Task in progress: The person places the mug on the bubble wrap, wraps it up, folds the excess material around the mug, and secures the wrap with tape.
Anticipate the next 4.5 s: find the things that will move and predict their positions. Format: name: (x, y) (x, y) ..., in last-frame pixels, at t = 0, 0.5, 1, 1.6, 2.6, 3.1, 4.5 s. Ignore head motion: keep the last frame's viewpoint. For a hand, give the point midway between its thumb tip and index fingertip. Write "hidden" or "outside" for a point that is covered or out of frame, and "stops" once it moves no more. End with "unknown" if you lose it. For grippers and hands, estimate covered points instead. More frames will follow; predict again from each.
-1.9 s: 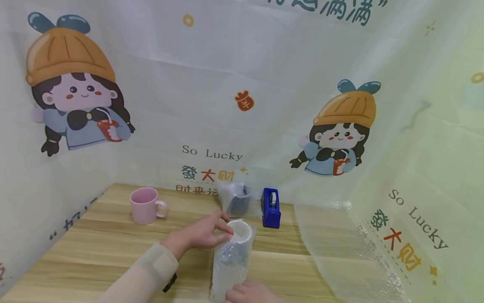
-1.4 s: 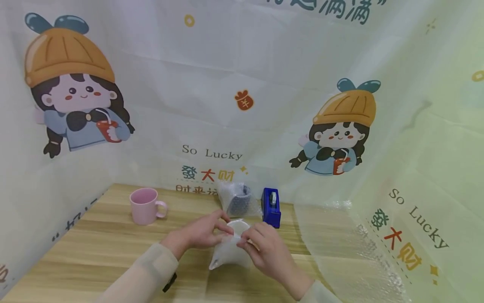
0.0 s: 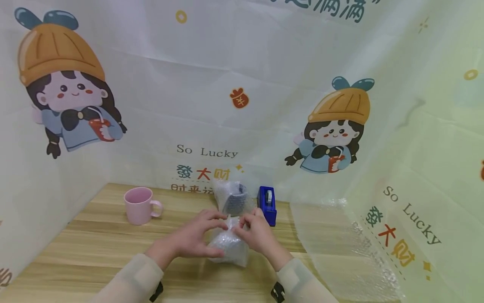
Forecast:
right hand: (232, 225) (231, 222) (229, 234) (231, 234) (251, 208) (266, 202) (265, 199)

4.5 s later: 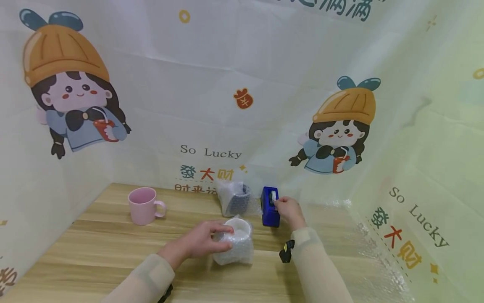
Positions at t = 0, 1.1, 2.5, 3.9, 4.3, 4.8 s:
right hand: (269, 200) (267, 211) (270, 245) (265, 212) stops

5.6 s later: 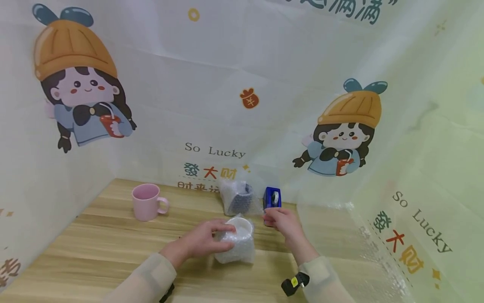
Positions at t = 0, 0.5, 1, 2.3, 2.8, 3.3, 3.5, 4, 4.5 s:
strip of clear tape: (266, 215) (244, 220) (238, 219) (238, 219) (237, 221) (236, 223) stops
right hand: (259, 206) (242, 208) (235, 204) (235, 202) (233, 206) (234, 209) (236, 207) (234, 214) (233, 214)

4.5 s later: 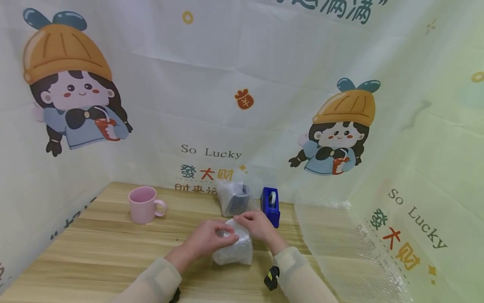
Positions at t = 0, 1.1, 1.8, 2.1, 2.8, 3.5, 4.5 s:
white mug in bubble wrap: (234, 242) (231, 242) (219, 233) (215, 229) (206, 204) (207, 197) (205, 197)
left hand: (232, 228) (224, 231) (218, 231) (211, 226) (202, 199) (203, 192) (192, 208)
right hand: (230, 215) (239, 233) (227, 222) (227, 216) (229, 225) (229, 227) (306, 244)

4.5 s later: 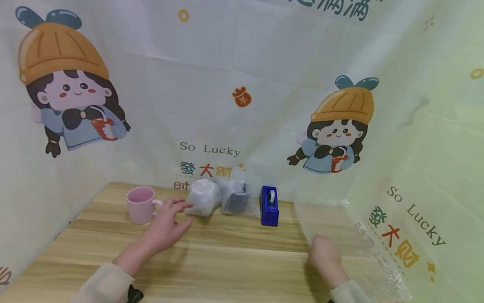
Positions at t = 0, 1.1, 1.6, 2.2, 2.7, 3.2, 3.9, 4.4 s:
bubble wrap sheet: (349, 252) (264, 241) (252, 263) (233, 268) (228, 268) (227, 266) stops
left hand: (190, 208) (173, 199) (195, 252) (185, 271) (186, 265) (185, 266) (157, 193) (140, 193)
right hand: (306, 242) (258, 282) outside (253, 280) (258, 267) stops

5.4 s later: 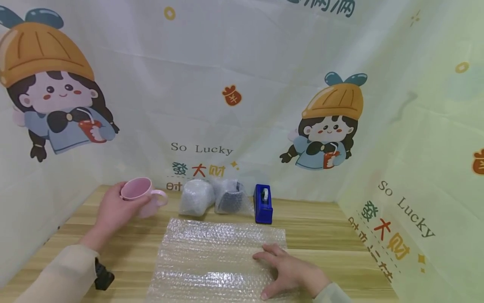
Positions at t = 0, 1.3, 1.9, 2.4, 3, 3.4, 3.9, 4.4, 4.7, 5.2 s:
pink mug: (140, 197) (228, 252) stops
left hand: (144, 188) (224, 237) (223, 240) (223, 242) (223, 242) (223, 242) (223, 242) (224, 242) (222, 241) (178, 214)
right hand: (251, 267) (250, 267) (251, 267) (252, 264) (272, 232) (260, 231) (237, 230) (235, 238) (234, 244) (234, 244)

